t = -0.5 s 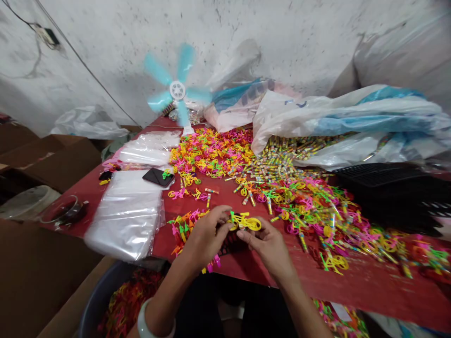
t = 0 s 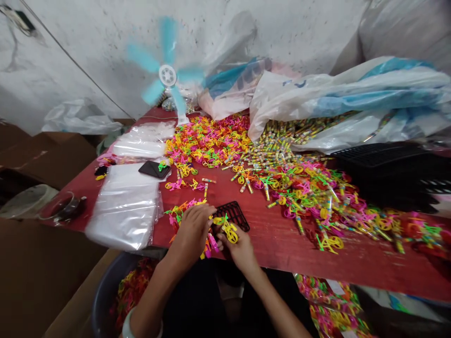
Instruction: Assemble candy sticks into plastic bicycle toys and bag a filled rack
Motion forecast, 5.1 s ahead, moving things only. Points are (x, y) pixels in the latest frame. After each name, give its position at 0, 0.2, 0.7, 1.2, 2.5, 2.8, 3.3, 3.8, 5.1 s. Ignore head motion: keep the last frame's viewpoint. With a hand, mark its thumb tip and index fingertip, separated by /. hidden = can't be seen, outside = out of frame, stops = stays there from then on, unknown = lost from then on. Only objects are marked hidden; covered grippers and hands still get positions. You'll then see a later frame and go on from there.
black slotted plastic rack: (223, 220) (221, 219) (222, 218) (220, 221) (223, 231) (222, 232) (222, 232) (226, 234) (221, 225)
yellow toy bicycle with green rider: (228, 228) (225, 230) (220, 237) (212, 249) stops
orange toy bicycle with yellow rider: hidden hidden hidden hidden (239, 171) (233, 169) (228, 187) (232, 204) hidden
left hand: (209, 220)/(218, 212) (207, 222)/(219, 213) (220, 229)/(223, 221) (217, 227)/(222, 227) (221, 211)/(218, 205) (220, 212)/(217, 206) (215, 203)/(214, 195) (217, 207)/(222, 196) (222, 210)/(220, 195)
right hand: (217, 233)/(218, 230) (220, 236)/(217, 231) (222, 239)/(212, 240) (246, 190)/(244, 187) (238, 198)/(234, 196) (231, 177)/(235, 172) (233, 199)/(233, 199) (225, 211)/(228, 212) (252, 198)/(258, 198)

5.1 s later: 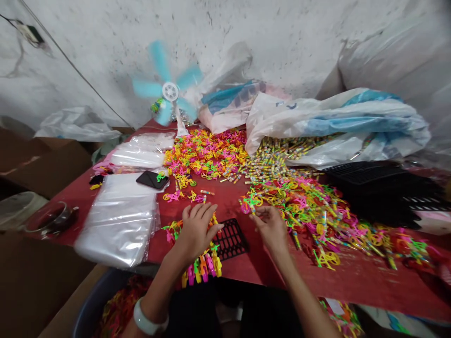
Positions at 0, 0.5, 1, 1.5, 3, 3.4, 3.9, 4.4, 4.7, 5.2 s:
black slotted plastic rack: (221, 240) (227, 249) (227, 238) (227, 235) (223, 247) (223, 247) (223, 247) (223, 247) (223, 247) (220, 239)
yellow toy bicycle with green rider: (252, 202) (249, 238) (229, 260) (222, 262) (217, 265) stops
pink toy bicycle with green rider: hidden hidden hidden hidden (231, 218) (241, 225) (239, 224) (242, 230) (238, 227) (234, 226)
left hand: (223, 224)/(220, 209) (232, 233)/(234, 221) (216, 235)/(224, 223) (227, 244)/(229, 241) (220, 217)/(221, 211) (224, 224)/(229, 216) (228, 229)/(228, 233) (228, 225)/(230, 223) (215, 222)/(220, 213) (214, 223)/(214, 213)
right hand: (251, 212)/(256, 212) (235, 245)/(239, 243) (225, 259)/(217, 250) (222, 250)/(210, 249) (235, 227)/(234, 219) (232, 239)/(229, 234) (237, 237)/(236, 243) (233, 239)/(235, 242) (233, 235)/(232, 234) (220, 231)/(223, 230)

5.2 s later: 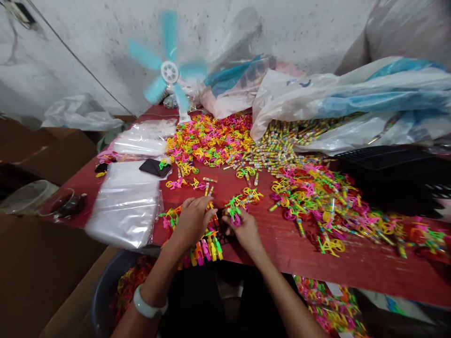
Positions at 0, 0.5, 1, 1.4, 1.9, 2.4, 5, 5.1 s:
black slotted plastic rack: (220, 224) (222, 222) (220, 220) (221, 226) (226, 225) (228, 236) stops
pink toy bicycle with green rider: (234, 212) (227, 243) (225, 242) (228, 247) (235, 244) (242, 231) hidden hidden
left hand: (214, 210)/(215, 200) (214, 210)/(215, 201) (215, 210)/(215, 200) (217, 223)/(223, 211) (217, 229)/(221, 220) (233, 232)/(232, 230) unknown
right hand: (220, 217)/(223, 216) (225, 242)/(216, 241) (230, 232)/(220, 229) (244, 212)/(238, 210) (235, 233)/(234, 231) (248, 217)/(241, 208) unknown

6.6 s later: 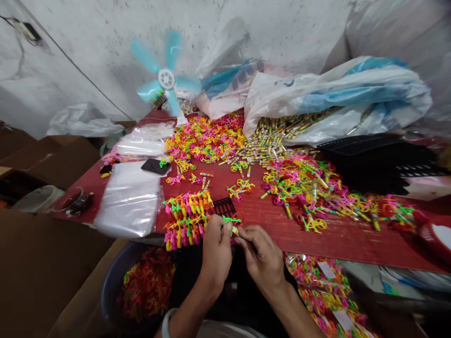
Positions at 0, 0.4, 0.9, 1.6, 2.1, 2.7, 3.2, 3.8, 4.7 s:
black slotted plastic rack: (218, 209) (218, 209) (215, 215) (218, 213) (221, 211) (220, 216) (218, 219) (219, 222) (219, 217)
pink toy bicycle with green rider: (230, 228) (238, 222) (234, 196) (224, 225) (219, 230) (215, 234) stops
red toy bicycle with yellow rider: (245, 186) (245, 186) (245, 186) (245, 186) (245, 186) (247, 181) (249, 198) (219, 200) (214, 203)
left hand: (229, 223)/(228, 234) (235, 217)/(237, 225) (213, 194)/(212, 187) (210, 193)/(212, 191) (224, 218)/(223, 214) (222, 217)/(224, 216) (216, 201)/(214, 192) (212, 200)/(215, 191) (216, 200)/(217, 193)
right hand: (242, 237)/(234, 235) (249, 224)/(242, 219) (226, 204)/(227, 204) (222, 229)/(214, 225) (221, 229)/(210, 224) (242, 190)/(246, 188) (237, 203)/(240, 202) (220, 206)/(214, 208) (240, 194)/(234, 192)

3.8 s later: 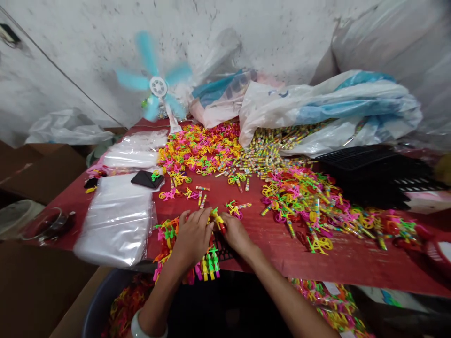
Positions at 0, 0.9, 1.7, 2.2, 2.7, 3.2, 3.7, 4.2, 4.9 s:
black slotted plastic rack: (220, 247) (219, 242) (224, 238) (223, 236) (222, 237) (222, 237) (230, 246) (231, 248) (219, 236)
multicolored toy bicycle: (234, 208) (235, 207) (237, 252) (226, 262) (222, 257) (222, 257) hidden hidden hidden
yellow toy bicycle with green rider: hidden hidden hidden hidden hidden (262, 206) (247, 220) (254, 241) (220, 227)
left hand: (212, 222)/(214, 210) (216, 222)/(216, 213) (219, 231)/(218, 218) (223, 243)/(223, 240) (223, 239)/(224, 229) (221, 236)/(224, 226) (235, 227)/(239, 215) (232, 230)/(241, 217) (217, 214)/(215, 200)
right hand: (220, 226)/(214, 228) (241, 211)/(234, 208) (225, 252)/(223, 251) (225, 253)/(215, 249) (278, 209)/(275, 203) (272, 208)/(266, 208) (250, 230)/(248, 228) (239, 242)/(239, 239) (221, 223)/(212, 219)

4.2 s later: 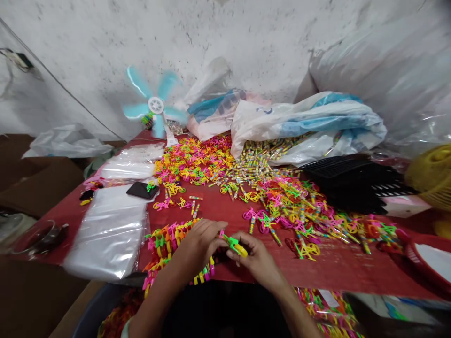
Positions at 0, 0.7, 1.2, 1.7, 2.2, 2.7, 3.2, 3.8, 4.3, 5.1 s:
black slotted plastic rack: (218, 255) (210, 245) (213, 245) (213, 245) (213, 247) (214, 251) (218, 254) (215, 240) (215, 237) (216, 235)
yellow toy bicycle with green rider: (236, 246) (210, 236) (209, 237) (209, 237) (209, 237) hidden hidden hidden hidden hidden
red toy bicycle with pink rider: (252, 217) (252, 217) (249, 215) (244, 217) (251, 215) (247, 222) (234, 239) (223, 255) (220, 262) (218, 259)
left hand: (220, 237)/(228, 224) (207, 223)/(206, 209) (210, 224)/(209, 217) (210, 224)/(209, 217) (210, 224)/(208, 217) (222, 227)/(222, 214) (223, 234)/(228, 220) (209, 242)/(218, 232) (209, 243)/(216, 244) (219, 245)/(217, 236)
right hand: (226, 249)/(227, 246) (212, 233)/(204, 229) (253, 225)/(255, 221) (247, 225)/(250, 216) (254, 222)/(260, 212) (246, 231)/(248, 216) (229, 250)/(231, 250) (221, 257)/(215, 260) (220, 264)/(208, 252) (217, 255)/(208, 253)

